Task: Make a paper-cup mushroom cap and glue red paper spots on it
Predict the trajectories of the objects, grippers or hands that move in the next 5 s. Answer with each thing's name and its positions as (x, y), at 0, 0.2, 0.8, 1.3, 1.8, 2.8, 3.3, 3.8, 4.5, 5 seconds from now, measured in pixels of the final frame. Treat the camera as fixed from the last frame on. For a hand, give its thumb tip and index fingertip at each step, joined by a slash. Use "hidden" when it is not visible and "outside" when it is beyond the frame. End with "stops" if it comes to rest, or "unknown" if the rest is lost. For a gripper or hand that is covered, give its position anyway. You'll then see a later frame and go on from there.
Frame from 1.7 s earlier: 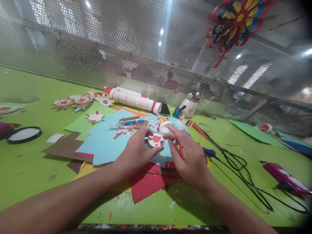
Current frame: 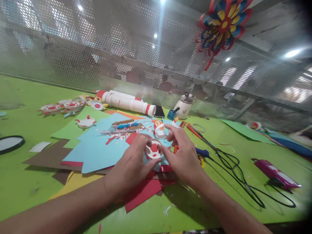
right hand: (162, 145)/(163, 127) (163, 143)/(165, 126) (169, 142)/(168, 128) (162, 146)/(159, 131) (161, 148)/(156, 135) (160, 144)/(162, 138) (159, 145)/(160, 138) (161, 145)/(161, 138) (161, 148)/(156, 149) (160, 147)/(158, 153)

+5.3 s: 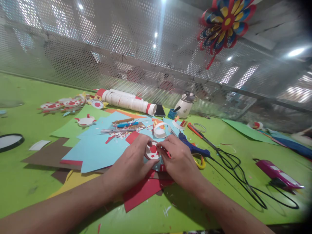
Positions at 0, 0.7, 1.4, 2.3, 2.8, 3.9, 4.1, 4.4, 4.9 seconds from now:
right hand: (160, 146)/(157, 152) (160, 147)/(157, 152) (161, 149)/(159, 156) (161, 151)/(159, 157) (168, 142)/(166, 138) (164, 143)/(162, 135) (163, 143)/(161, 135) (161, 145)/(160, 136) (161, 145)/(159, 136)

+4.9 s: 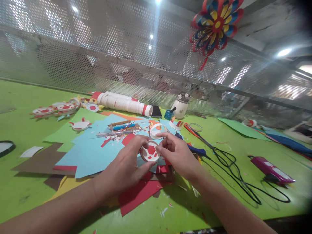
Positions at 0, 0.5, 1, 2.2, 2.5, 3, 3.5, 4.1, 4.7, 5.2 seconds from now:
white paper-cup mushroom cap with red spots: (151, 151) (150, 151) (150, 151) (150, 147) (147, 145) (147, 145) (148, 148) (147, 150) stops
left hand: (152, 160)/(150, 150) (152, 159)/(151, 148) (152, 159)/(149, 150) (150, 155)/(153, 133) (149, 154)/(150, 133) (149, 154)/(148, 138) (150, 157)/(152, 139) (149, 157)/(152, 138) (149, 159)/(152, 142) (149, 158)/(151, 139)

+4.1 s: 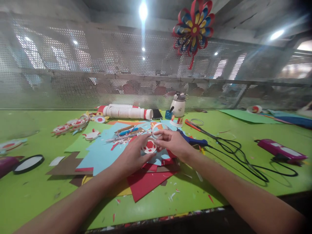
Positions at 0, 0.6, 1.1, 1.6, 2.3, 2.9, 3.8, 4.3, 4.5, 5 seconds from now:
left hand: (153, 152)/(153, 136) (153, 153)/(153, 139) (153, 153)/(152, 137) (154, 153)/(152, 140) (155, 153)/(151, 142) stops
right hand: (154, 142)/(154, 136) (156, 139)/(154, 136) (155, 141)/(153, 136) (155, 143)/(152, 135) (157, 148)/(151, 135) stops

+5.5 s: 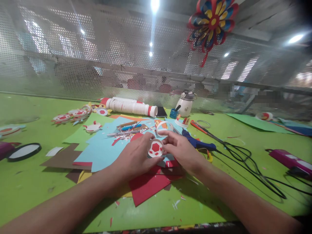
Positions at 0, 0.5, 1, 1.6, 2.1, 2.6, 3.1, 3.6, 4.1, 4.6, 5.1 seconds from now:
white paper-cup mushroom cap with red spots: (156, 148) (155, 148) (156, 148) (156, 149) (155, 149) (155, 149) (155, 148) (155, 147) (154, 145) (152, 145) (149, 143)
left hand: (160, 157)/(156, 142) (160, 158)/(155, 144) (160, 158)/(155, 144) (160, 157)/(155, 143) (159, 157)/(156, 143) (159, 157)/(155, 145) (160, 157)/(156, 143) (159, 155)/(156, 142) (159, 152)/(158, 139) (156, 150)/(155, 138) (154, 149)/(150, 139)
right hand: (163, 148)/(157, 133) (163, 148)/(157, 134) (164, 149)/(157, 134) (163, 149)/(157, 135) (161, 149)/(156, 135) (161, 149)/(156, 135) (163, 149)/(157, 134) (161, 144)/(159, 134) (159, 141)/(159, 134) (179, 121)/(178, 125) (197, 147)/(196, 146)

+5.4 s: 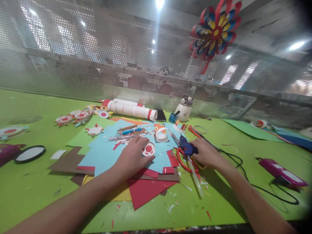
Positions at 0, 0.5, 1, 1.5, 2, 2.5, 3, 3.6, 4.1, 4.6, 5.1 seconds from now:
white paper-cup mushroom cap with red spots: (149, 150) (148, 150) (147, 150) (149, 153) (149, 153) (149, 153) (149, 154) (149, 154) (149, 154) (149, 152) (152, 156)
blue hot glue gun: (185, 145) (189, 141) (174, 152) (174, 153) (174, 153) (174, 153) (174, 153) (174, 153) (174, 154) (188, 144) (184, 145)
left hand: (152, 155)/(150, 144) (150, 155)/(150, 145) (150, 157)/(149, 146) (149, 158)/(149, 148) (149, 159)/(150, 149) (149, 158)/(150, 149) (149, 159)/(150, 150) (150, 158)/(150, 150) (149, 158)/(150, 150) (151, 156)/(149, 148) (155, 161)/(155, 151)
right hand: (193, 153)/(190, 148) (194, 145)/(185, 152) (174, 159)/(175, 167) (173, 158)/(174, 167) (174, 159)/(178, 171) (174, 159)/(179, 172) (174, 158)/(178, 172) (174, 159)/(178, 173) (173, 160)/(178, 172) (185, 151)/(186, 154) (191, 153)/(188, 147)

